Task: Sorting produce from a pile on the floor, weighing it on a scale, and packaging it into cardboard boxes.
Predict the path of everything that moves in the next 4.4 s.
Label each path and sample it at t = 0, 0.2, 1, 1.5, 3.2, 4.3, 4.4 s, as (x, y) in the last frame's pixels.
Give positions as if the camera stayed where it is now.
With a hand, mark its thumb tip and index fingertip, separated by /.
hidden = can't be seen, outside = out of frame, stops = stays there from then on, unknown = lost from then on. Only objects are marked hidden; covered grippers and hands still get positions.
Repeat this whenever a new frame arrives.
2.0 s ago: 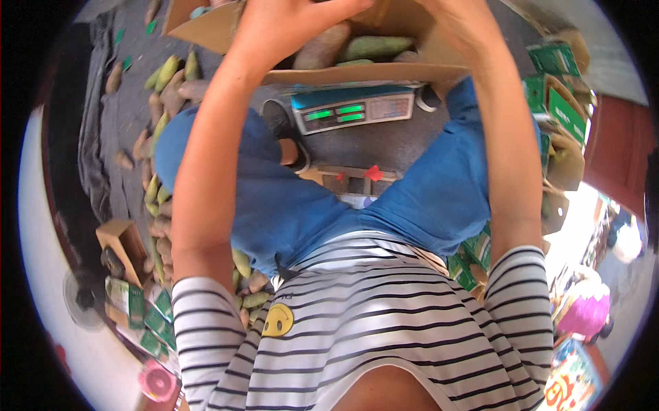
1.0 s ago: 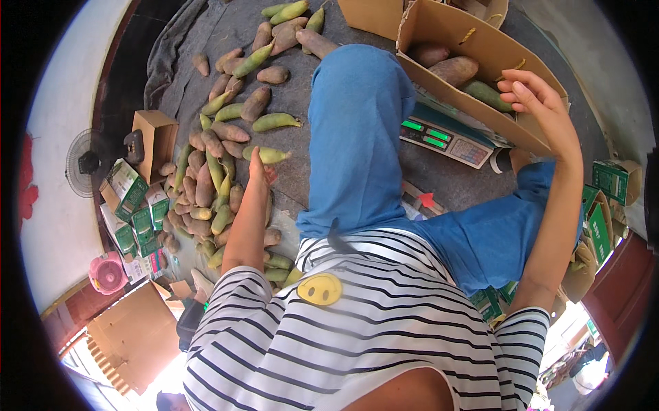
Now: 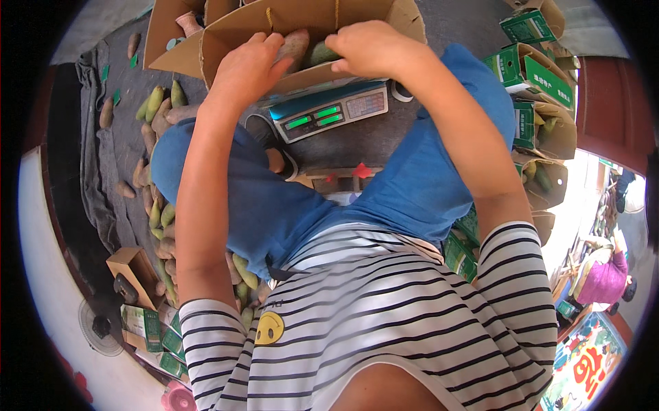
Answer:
green cardboard box packed with produce: (309, 46) (315, 37) (318, 35) (312, 37) (315, 41) (314, 37) (314, 35)
left hand: (286, 60)/(279, 44) (282, 68)/(272, 56) (296, 75)/(286, 64) (290, 85)/(282, 76) (237, 39)/(224, 35) (209, 60)/(202, 74) (209, 60)/(202, 73)
right hand: (334, 66)/(338, 51) (332, 77)/(333, 70) (334, 75)/(332, 75) (334, 72)/(332, 72) (437, 29)/(433, 18) (408, 27)/(415, 35) (408, 25)/(416, 34)

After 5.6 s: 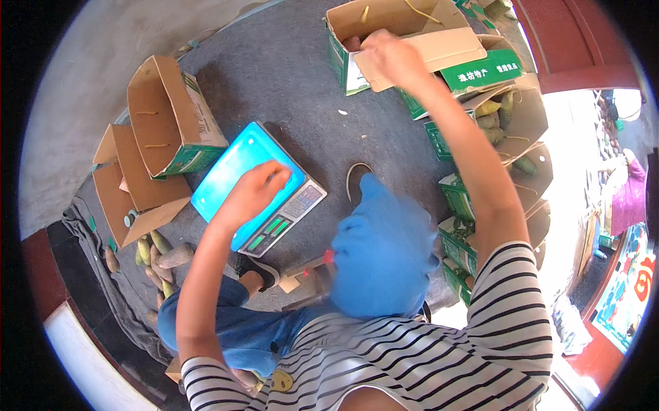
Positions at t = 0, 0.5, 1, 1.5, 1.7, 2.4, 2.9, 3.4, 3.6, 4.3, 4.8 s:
green cardboard box packed with produce: (396, 43) (397, 41) (386, 42) stops
open green cardboard box with yellow handles: (175, 116) (175, 116) (175, 116) (175, 116) (175, 116) (167, 124) (158, 130) (190, 183) (189, 198) (200, 198) (203, 199)
left hand: (287, 175)/(286, 176) (251, 249)/(248, 241) (245, 256)/(241, 245) (245, 264)/(237, 255) (246, 265)/(238, 256) (237, 269)/(228, 261) (235, 266)/(226, 261) (224, 257)/(210, 225) (222, 262)/(209, 245) (200, 252)/(193, 247) (192, 265)/(182, 257)
right hand: (366, 51)/(367, 49) (377, 96)/(382, 92) (391, 27)/(402, 21) (348, 54)/(361, 32) (358, 47)/(369, 23) (193, 151)/(188, 134) (163, 134)/(169, 118) (235, 241)/(237, 238) (220, 239)/(212, 226) (263, 188)/(257, 176) (247, 218)/(241, 208)

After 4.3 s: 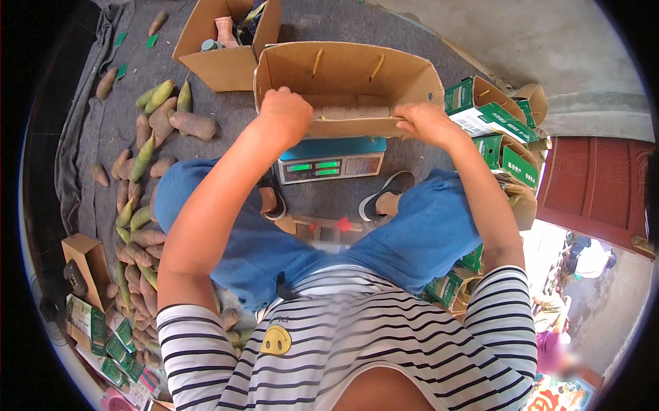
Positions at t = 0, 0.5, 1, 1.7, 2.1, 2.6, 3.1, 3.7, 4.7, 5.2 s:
open green cardboard box with yellow handles: (348, 89) (343, 91) (343, 96) (343, 92) (353, 83) (351, 78) (357, 69) (354, 67) (360, 70) (351, 81)
slim green radish: hidden hidden hidden (181, 321) (181, 321) (181, 321) (180, 320) (211, 265) (219, 229) (219, 229)
purple-brown sweet potato: hidden hidden hidden (196, 290) (196, 290) (196, 290) (196, 290) (196, 290) (208, 288) (197, 232)
left hand: (293, 125)/(289, 115) (309, 122)/(305, 108) (367, 106)/(359, 96) (225, 257)/(217, 252) (264, 292)/(260, 292) (222, 303)/(213, 305) (185, 313)/(179, 310) (223, 254)/(210, 253) (213, 281)/(206, 278) (206, 232)/(188, 226)
right hand: (401, 126)/(399, 117) (370, 134)/(367, 125) (373, 141)/(366, 131) (370, 134)/(369, 125) (366, 136)/(363, 126) (366, 132)/(364, 123) (371, 129)/(370, 120) (372, 131)/(369, 122) (372, 135)/(369, 127) (366, 137)/(365, 127)

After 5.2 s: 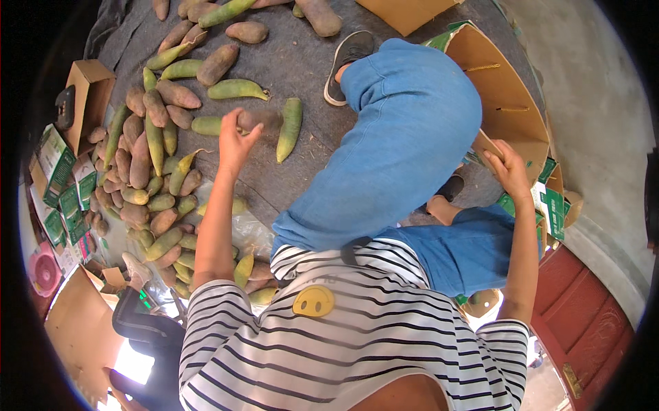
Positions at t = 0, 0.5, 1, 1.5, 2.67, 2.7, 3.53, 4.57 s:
open green cardboard box with yellow handles: (499, 101) (497, 117) (491, 107) (505, 99) (506, 93) (507, 92) (509, 92) (504, 85)
purple-brown sweet potato: (255, 121) (596, 109) hidden hidden hidden hidden hidden hidden
plump green radish: (229, 207) (226, 207) (225, 208) (223, 208) (283, 110) stops
green radish with yellowish tip: (210, 125) (210, 125) (210, 125) (210, 125) (221, 126) (221, 126) (275, 144) (289, 152)
left hand: (259, 126)/(242, 108) (518, 69)/(526, 5) (443, 26)/(435, 3) (228, 213)/(226, 202) (237, 130)/(235, 117) (231, 131)/(230, 119) (280, 157)/(266, 155) (243, 197)/(236, 206)
right hand: (488, 154)/(489, 144) (483, 153)/(484, 143) (483, 153)/(485, 143) (486, 151)/(487, 143) (492, 151)/(493, 142) (492, 151)/(493, 142) (496, 149)/(494, 141) (500, 147)/(496, 136)

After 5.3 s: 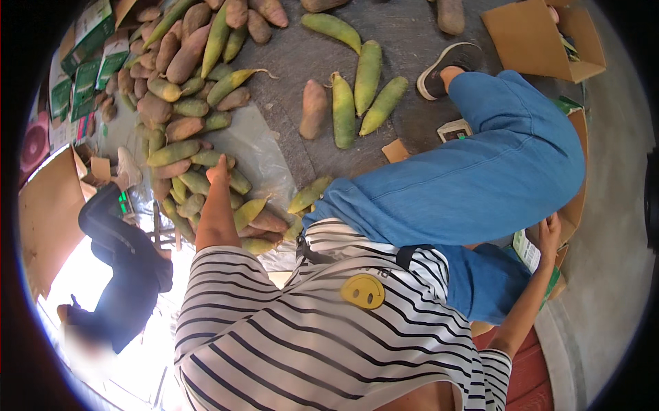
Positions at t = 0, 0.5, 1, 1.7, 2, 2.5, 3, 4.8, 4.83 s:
open green cardboard box with yellow handles: (577, 185) (577, 184) (576, 182) (577, 186) (575, 190) (573, 177) (571, 179) (571, 232) (571, 232)
tapered green radish: (212, 159) (234, 138) (336, 72) (346, 73) stops
green radish with yellow end: (195, 182) (195, 182) (195, 182) (188, 186) (204, 178) (258, 119) (326, 81) stops
long green radish: (237, 180) (237, 180) (237, 180) (237, 180) (237, 180) (237, 180) (265, 142) hidden hidden
left hand: (222, 155)/(219, 169) (248, 142)/(250, 149) (330, 96)/(325, 94) (207, 178)/(207, 194) (217, 165)/(223, 173) (267, 116)/(277, 122) (271, 136)/(249, 139) (334, 28)/(323, 26) (337, 13)/(326, 12)
right hand: (541, 212)/(543, 201) (537, 207)/(538, 196) (540, 213)/(544, 202) (541, 211)/(542, 200) (541, 209)/(543, 199) (538, 207)/(542, 195) (539, 207)/(542, 200) (586, 250)/(586, 230) (598, 263)/(594, 242)

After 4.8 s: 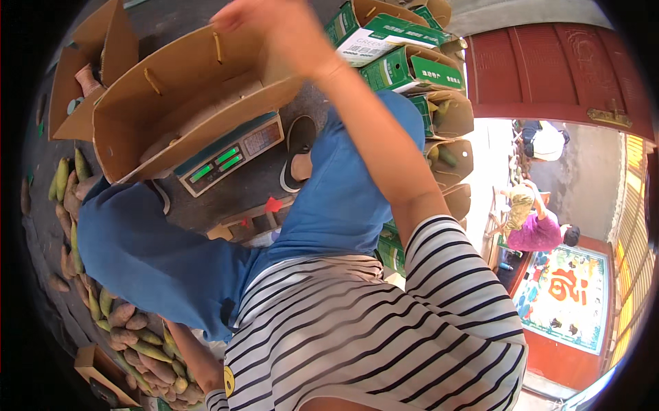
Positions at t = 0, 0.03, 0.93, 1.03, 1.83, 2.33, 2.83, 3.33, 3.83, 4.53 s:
open green cardboard box with yellow handles: (196, 101) (196, 101) (191, 94) (195, 91) (198, 101) (189, 78) (187, 67) (193, 74) (209, 85) (196, 82)
green radish: hidden hidden hidden hidden hidden hidden hidden (199, 290) (190, 246) (189, 122)
long green radish: hidden hidden (52, 263) (40, 228) hidden hidden hidden hidden hidden hidden
left hand: (132, 261)/(133, 263) (121, 257)/(123, 259) (80, 301)/(61, 287) (68, 258)/(42, 226) (76, 161)/(51, 102) (241, 313)/(232, 315) (265, 286)/(259, 289) (198, 300)/(186, 303) unknown
right hand: (245, 29)/(227, 28) outside/(238, 7) (233, 121)/(227, 112) (237, 118)/(230, 109) (248, 109)/(235, 96) (245, 109)/(240, 98) (249, 97)/(245, 88) (248, 104)/(243, 92) (241, 115)/(233, 105) (244, 112)/(236, 98)

